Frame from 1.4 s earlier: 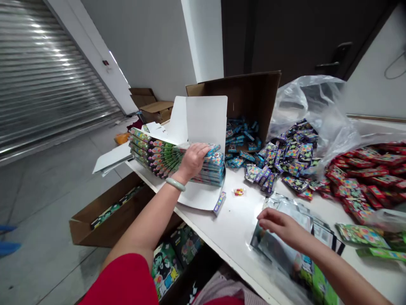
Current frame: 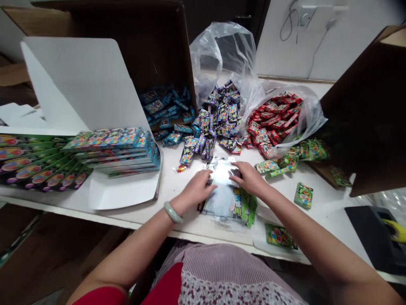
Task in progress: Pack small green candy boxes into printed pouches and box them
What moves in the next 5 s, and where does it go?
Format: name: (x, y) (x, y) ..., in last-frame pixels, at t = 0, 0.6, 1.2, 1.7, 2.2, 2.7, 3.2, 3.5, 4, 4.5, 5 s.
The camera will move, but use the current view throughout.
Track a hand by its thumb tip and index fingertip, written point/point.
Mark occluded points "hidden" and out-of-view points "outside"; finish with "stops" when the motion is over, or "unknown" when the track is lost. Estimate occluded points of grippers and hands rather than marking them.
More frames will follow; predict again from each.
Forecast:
printed black and green pouch: (221, 191) (217, 181) (211, 193) (216, 189) (217, 173) (207, 190) (215, 182) (208, 185) (211, 178) (215, 189) (222, 210)
left hand: (213, 185)/(211, 173) (212, 180)/(211, 175) (204, 183)/(211, 191) (197, 179)/(204, 180) (206, 190)/(213, 180) (204, 178)/(208, 182) (208, 185)/(212, 174) (201, 175)/(205, 169) (206, 172)/(207, 169) (207, 187)/(207, 174) (214, 195)/(210, 169)
right hand: (230, 178)/(229, 167) (241, 164)/(241, 150) (242, 160)/(237, 158) (230, 167)/(225, 160) (238, 170)/(239, 153) (227, 174)/(227, 167) (222, 181)/(217, 180) (226, 168)/(225, 156) (215, 197)/(220, 191) (218, 208)/(223, 204) (237, 187)/(247, 172)

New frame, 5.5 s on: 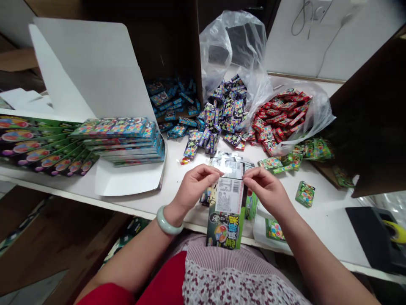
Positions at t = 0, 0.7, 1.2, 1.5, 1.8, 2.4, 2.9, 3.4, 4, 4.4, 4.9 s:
left hand: (218, 176)/(218, 178) (220, 177)/(217, 179) (218, 186)/(219, 181) (215, 180)/(216, 179) (217, 178)/(218, 175) (219, 177)/(219, 172) (219, 176)/(218, 172) (217, 176)/(216, 171) (223, 178)/(222, 174) (230, 182)/(228, 180) (224, 177)/(224, 179)
right hand: (244, 179)/(246, 178) (234, 178)/(237, 182) (239, 188)/(238, 187) (248, 193)/(250, 178) (295, 223)/(293, 211) (304, 228)/(295, 213) (296, 202)/(295, 196) (294, 199)/(296, 200) (317, 186)/(320, 189) (244, 179)/(247, 181) (226, 176)/(231, 176)

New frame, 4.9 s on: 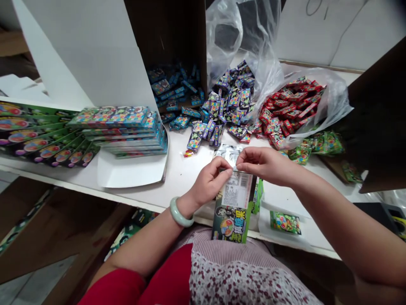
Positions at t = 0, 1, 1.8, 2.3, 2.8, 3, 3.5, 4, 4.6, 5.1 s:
printed black and green pouch: (233, 206) (207, 164) (222, 173) (227, 172) (236, 173) (229, 173) (230, 179) (231, 181) (227, 175) (213, 167)
small green candy box: hidden hidden (317, 176) (311, 182) (278, 177) (269, 179) (267, 182) (263, 181) (255, 176) hidden
left hand: (232, 170)/(232, 173) (191, 146)/(189, 138) (207, 172)/(200, 163) (225, 190)/(236, 164) (231, 189)/(238, 157) (225, 190)/(231, 157) (226, 196)/(232, 162) (225, 200)/(233, 167) (225, 192)/(226, 160) (212, 182)/(209, 154)
right hand: (235, 169)/(240, 169) (300, 168)/(298, 165) (317, 183)/(312, 172) (307, 196)/(306, 173) (272, 193)/(266, 162) (267, 194)/(256, 169) (267, 196)/(255, 172) (262, 201)/(251, 171) (248, 186)/(243, 166) (246, 125)/(254, 124)

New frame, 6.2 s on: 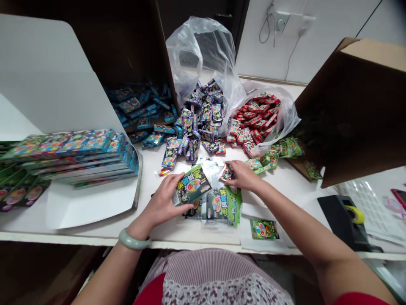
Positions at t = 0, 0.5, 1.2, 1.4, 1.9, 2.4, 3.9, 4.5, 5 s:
printed black and green pouch: (190, 186) (197, 190) (190, 187) (188, 186) (179, 182) (181, 184) (194, 193) (176, 194) (163, 194)
small red candy box: (226, 174) (225, 185) hidden hidden hidden hidden hidden hidden hidden
small purple candy box: hidden hidden hidden hidden (218, 147) (219, 174) hidden hidden hidden
left hand: (191, 202)/(186, 173) (195, 208)/(195, 173) (193, 206)/(188, 172) (191, 204)/(185, 171) (182, 198)/(173, 169) (185, 201)/(177, 172) (195, 212)/(191, 177) (176, 227)/(166, 180) (163, 224)/(153, 181)
right hand: (227, 183)/(226, 162) (233, 197)/(213, 176) (210, 194)/(200, 179) (210, 164)/(206, 158) (218, 154)/(216, 151) (226, 175)/(231, 178) (213, 194)/(207, 171) (171, 146)/(171, 145) (157, 126)/(157, 124)

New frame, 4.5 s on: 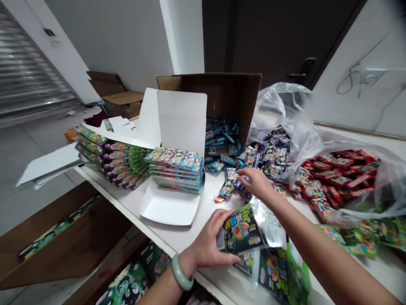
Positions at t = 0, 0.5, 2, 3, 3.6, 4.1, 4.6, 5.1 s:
printed black and green pouch: (242, 230) (230, 223) (254, 235) (275, 265) (275, 276) (277, 272) stops
small blue candy box: hidden (228, 152) (296, 247) (288, 236) (280, 238) (284, 237) stops
left hand: (240, 269)/(234, 211) (228, 258)/(222, 206) (249, 259)/(255, 217) (264, 256)/(260, 228) (270, 255)/(270, 230) (269, 251)/(269, 230) (269, 246)/(269, 228) (278, 235)/(275, 232)
right hand: (238, 177)/(236, 175) (229, 155)/(227, 153) (308, 274)/(289, 233) (286, 249)/(282, 231) (285, 254)/(278, 240) (303, 254)/(306, 238) (302, 249)/(297, 246) (296, 248)/(299, 251)

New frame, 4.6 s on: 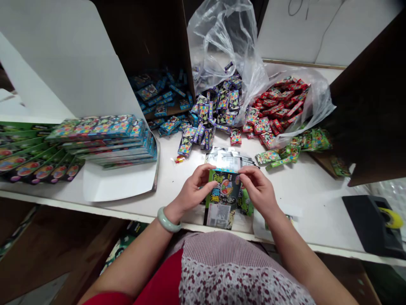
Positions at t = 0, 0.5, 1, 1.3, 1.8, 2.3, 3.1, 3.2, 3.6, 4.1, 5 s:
left hand: (216, 183)/(216, 169) (220, 172)/(219, 170) (218, 172)/(218, 175) (218, 173)/(217, 174) (218, 178)/(219, 169) (218, 173)/(218, 167) (219, 171)/(217, 165) (219, 172)/(218, 165) (222, 173)/(220, 167) (219, 174)/(220, 172) (222, 190)/(221, 170)
right hand: (241, 175)/(239, 175) (235, 176)/(238, 177) (234, 179)/(234, 179) (237, 181)/(234, 179) (235, 179)/(233, 177) (306, 216)/(298, 205) (288, 189)/(286, 190) (286, 189)/(285, 190) (303, 179)/(301, 184) (225, 168)/(229, 170) (225, 174)/(225, 175)

